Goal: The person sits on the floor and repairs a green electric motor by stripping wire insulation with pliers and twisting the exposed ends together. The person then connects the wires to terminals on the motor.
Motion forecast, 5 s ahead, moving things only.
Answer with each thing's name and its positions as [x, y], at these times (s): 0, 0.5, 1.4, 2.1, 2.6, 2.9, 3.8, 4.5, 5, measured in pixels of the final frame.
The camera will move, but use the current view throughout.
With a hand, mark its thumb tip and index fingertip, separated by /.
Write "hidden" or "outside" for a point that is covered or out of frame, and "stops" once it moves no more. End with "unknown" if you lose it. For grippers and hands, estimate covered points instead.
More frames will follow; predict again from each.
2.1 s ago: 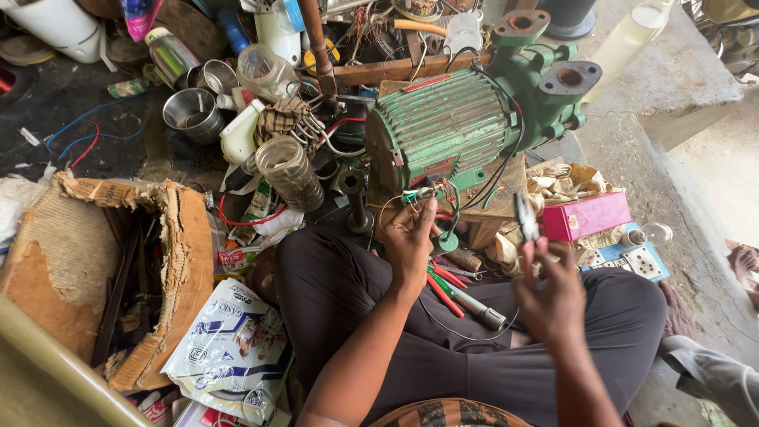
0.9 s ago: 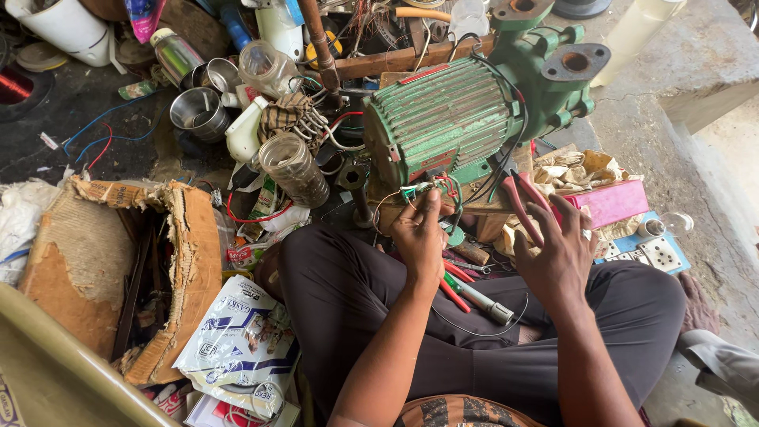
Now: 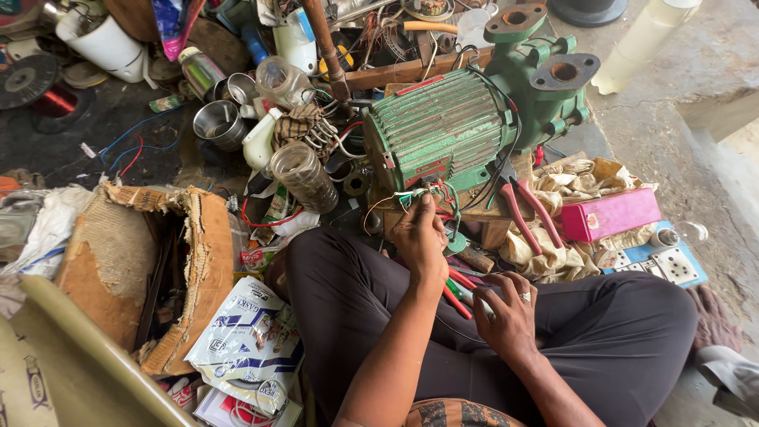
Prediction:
left hand: [428, 197]/[439, 197] [420, 200]/[431, 196] [419, 201]/[433, 196] [420, 203]/[427, 199] [427, 200]/[432, 201] [421, 201]/[432, 198] [422, 198]/[425, 197] [406, 214]/[411, 209] [408, 218]/[414, 208]
right hand: [476, 296]/[477, 290] [480, 295]/[479, 289] [480, 299]/[479, 291] [479, 297]/[479, 290] [475, 297]/[477, 292] [473, 297]/[476, 294] [451, 223]/[455, 210] [427, 204]/[433, 194] [423, 204]/[429, 198]

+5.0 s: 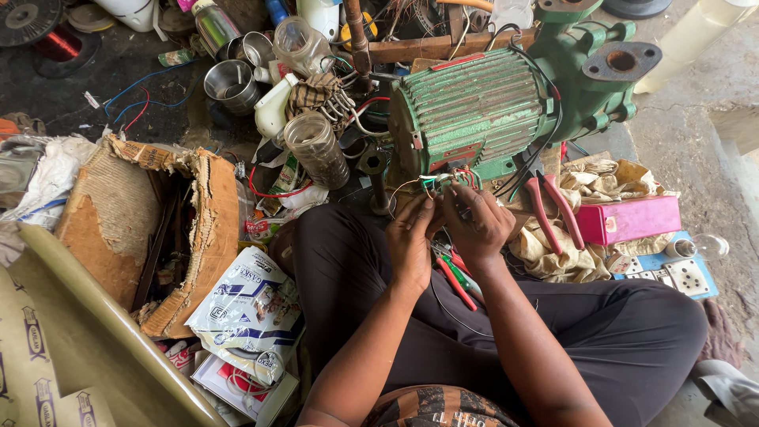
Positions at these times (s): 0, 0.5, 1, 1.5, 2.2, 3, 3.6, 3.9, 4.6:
red-handled pliers: [548, 202] [548, 202] [548, 202] [548, 202] [548, 202] [548, 202] [548, 202] [548, 202] [537, 171]
left hand: [428, 203]/[434, 192] [467, 218]/[482, 212] [458, 192]/[450, 182] [456, 188]/[449, 194] [443, 210]/[445, 194] [438, 199]/[441, 177] [432, 203]/[441, 188] [432, 203]/[438, 178] [455, 190]/[446, 172]
right hand: [447, 190]/[454, 184] [479, 229]/[475, 213] [521, 180]/[522, 178] [507, 183]/[508, 180] [452, 204]/[457, 195] [446, 186]/[455, 175] [448, 172]/[454, 170] [447, 173]/[453, 170] [508, 189]/[521, 179]

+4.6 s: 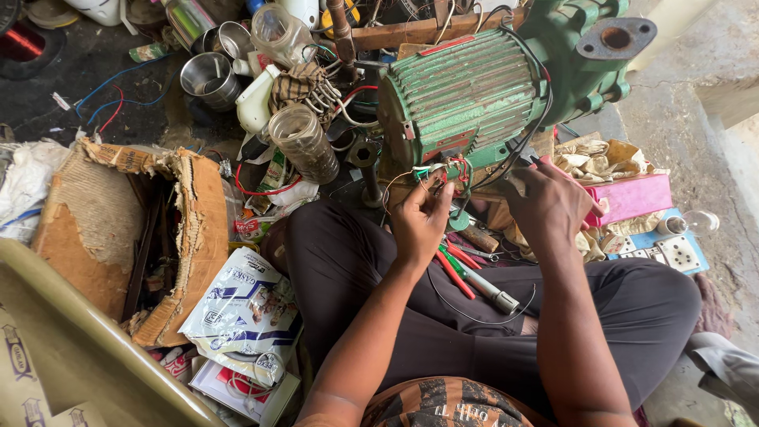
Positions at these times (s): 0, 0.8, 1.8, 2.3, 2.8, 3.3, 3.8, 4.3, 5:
red-handled pliers: [534, 166] [548, 242] [451, 229] [454, 231] [458, 219] [464, 234] [571, 222] [546, 164] [551, 187]
left hand: [452, 190]/[442, 170] [443, 178]/[437, 174] [435, 189]/[429, 180] [435, 187]/[430, 180] [436, 187]/[431, 180] [442, 186]/[433, 170] [450, 173]/[441, 166] [446, 170]/[436, 182] [436, 216]/[434, 210]
right hand: [505, 185]/[518, 174] [530, 277]/[532, 271] [477, 250]/[451, 229] [483, 256]/[452, 223] [483, 249]/[465, 235] [475, 273]/[459, 234] [564, 269]/[577, 233] [531, 211]/[543, 172] [442, 170]/[449, 170]

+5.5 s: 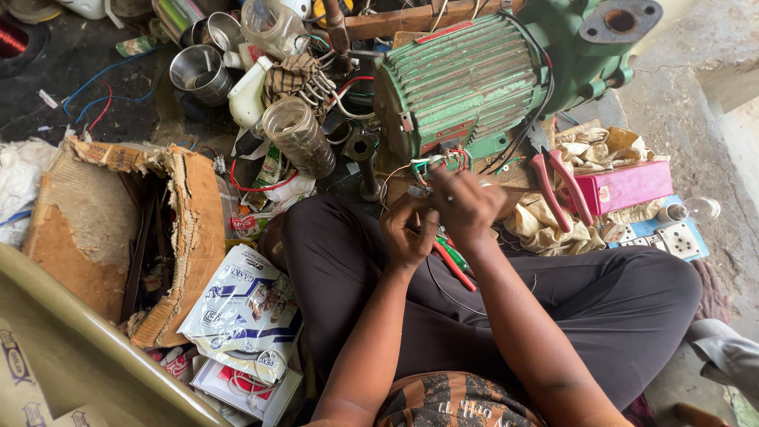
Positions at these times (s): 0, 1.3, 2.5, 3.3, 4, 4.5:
green cylindrical capacitor: hidden [456, 210] [484, 237] [496, 237] [498, 235] [499, 229]
black power cable: [542, 104] [542, 104] [542, 104] [542, 104] [523, 111] [538, 114]
left hand: [436, 209]/[433, 205] [417, 190]/[424, 199] [432, 193]/[431, 205] [489, 186]/[475, 176] [472, 194]/[467, 185] [495, 187]/[488, 175]
right hand: [436, 170]/[436, 171] [447, 224]/[463, 196] [486, 243]/[494, 223] [491, 244]/[501, 223] [491, 243]/[501, 222] [492, 236]/[502, 215]

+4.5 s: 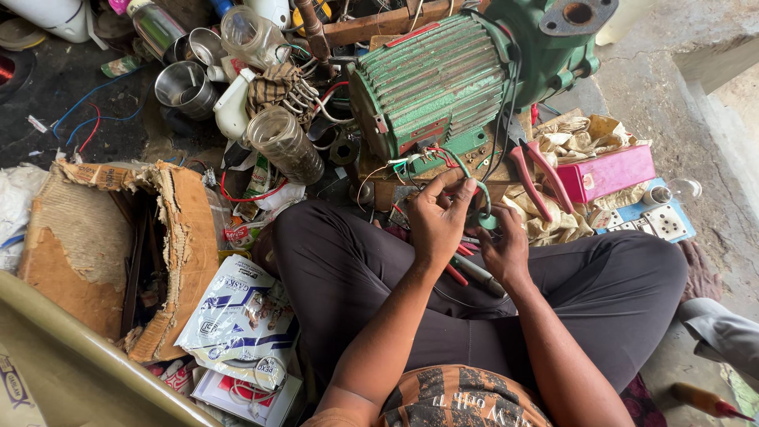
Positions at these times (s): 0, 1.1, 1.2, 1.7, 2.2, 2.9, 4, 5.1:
green cylindrical capacitor: [485, 223] [490, 225] [488, 225] [490, 223] [491, 224] [570, 222] [552, 125] [549, 129]
black power cable: [509, 107] [497, 105] [497, 105] [499, 102] [495, 104] [490, 107] [499, 105] [501, 106]
left hand: [473, 182]/[467, 170] [492, 201]/[436, 151] [492, 205]/[436, 150] [486, 211]/[441, 151] [407, 193]/[431, 137] [421, 198]/[427, 157] [468, 199]/[447, 171] [461, 198]/[459, 186]
right hand: [479, 230]/[487, 209] [478, 233]/[484, 208] [479, 233]/[485, 209] [484, 234]/[490, 208] [481, 232]/[498, 211] [544, 214]/[575, 208] [536, 137]/[565, 103] [477, 181]/[482, 163]

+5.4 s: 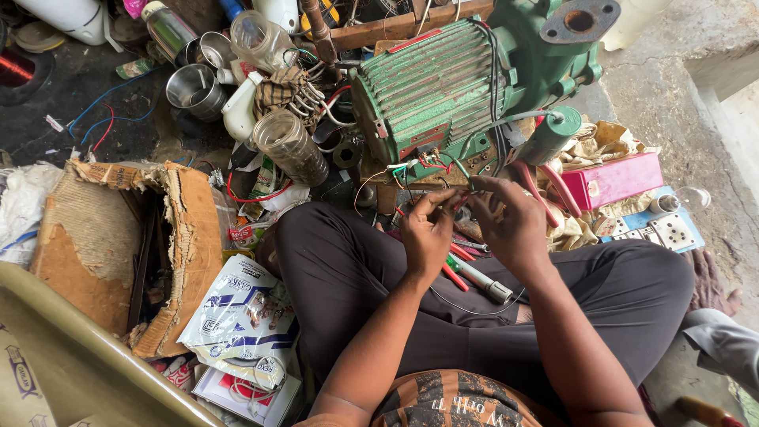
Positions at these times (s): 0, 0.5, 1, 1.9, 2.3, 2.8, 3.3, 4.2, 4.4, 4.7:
left hand: [457, 200]/[457, 189] [455, 205]/[451, 183] [450, 203]/[450, 190] [449, 193]/[450, 188] [448, 194]/[457, 189] [451, 200]/[449, 187] [446, 198]/[448, 184] [451, 204]/[449, 188] [441, 203]/[447, 188] [444, 201]/[449, 188]
right hand: [472, 201]/[477, 179] [469, 202]/[472, 182] [465, 203]/[460, 195] [465, 202]/[465, 197] [467, 202]/[468, 195] [466, 201]/[468, 192] [467, 204]/[470, 195] stops

